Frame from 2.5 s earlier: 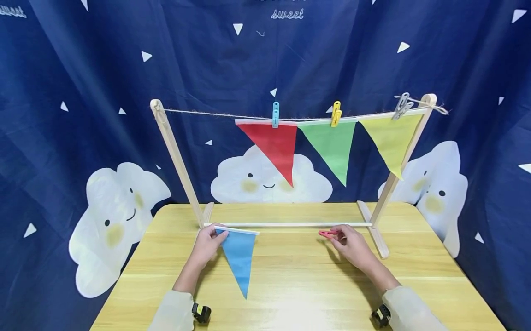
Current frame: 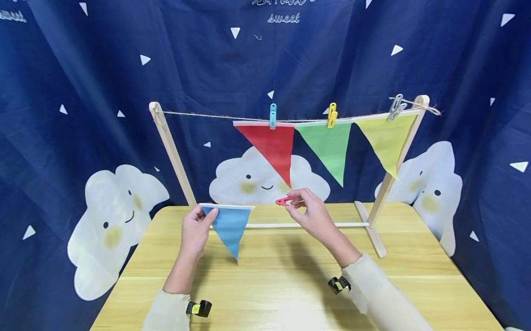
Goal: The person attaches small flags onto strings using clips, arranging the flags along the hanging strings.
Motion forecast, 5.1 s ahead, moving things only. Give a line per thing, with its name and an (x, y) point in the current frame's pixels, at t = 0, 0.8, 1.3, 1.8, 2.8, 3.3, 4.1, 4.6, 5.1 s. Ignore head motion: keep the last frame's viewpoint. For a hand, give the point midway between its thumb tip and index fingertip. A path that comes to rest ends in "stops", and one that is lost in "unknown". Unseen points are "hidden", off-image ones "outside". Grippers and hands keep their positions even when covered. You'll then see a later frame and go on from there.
blue triangular flag: (230, 225) (224, 211) (220, 199) (216, 189) (209, 168) (209, 159) (211, 147) stops
red clothespin: (285, 200) (266, 185) (259, 174) (258, 164) (244, 142) (227, 129) (215, 106) (216, 104) (213, 107)
left hand: (214, 210) (209, 193) (204, 179) (201, 168) (189, 143) (185, 135) (184, 122) (185, 118) (182, 117)
right hand: (286, 203) (267, 187) (261, 176) (260, 166) (243, 143) (226, 129) (210, 101) (210, 97) (206, 101)

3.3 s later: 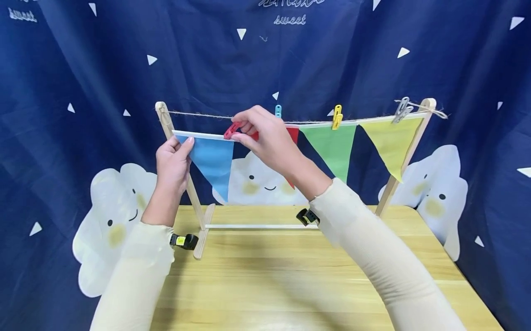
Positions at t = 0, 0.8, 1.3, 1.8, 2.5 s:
blue triangular flag: (213, 159) (216, 147) stops
red clothespin: (232, 130) (220, 106) (222, 105) (218, 108) (219, 114)
left hand: (190, 134) (189, 122) (190, 118) stops
right hand: (232, 130) (216, 102) (216, 98) (212, 101) (212, 107)

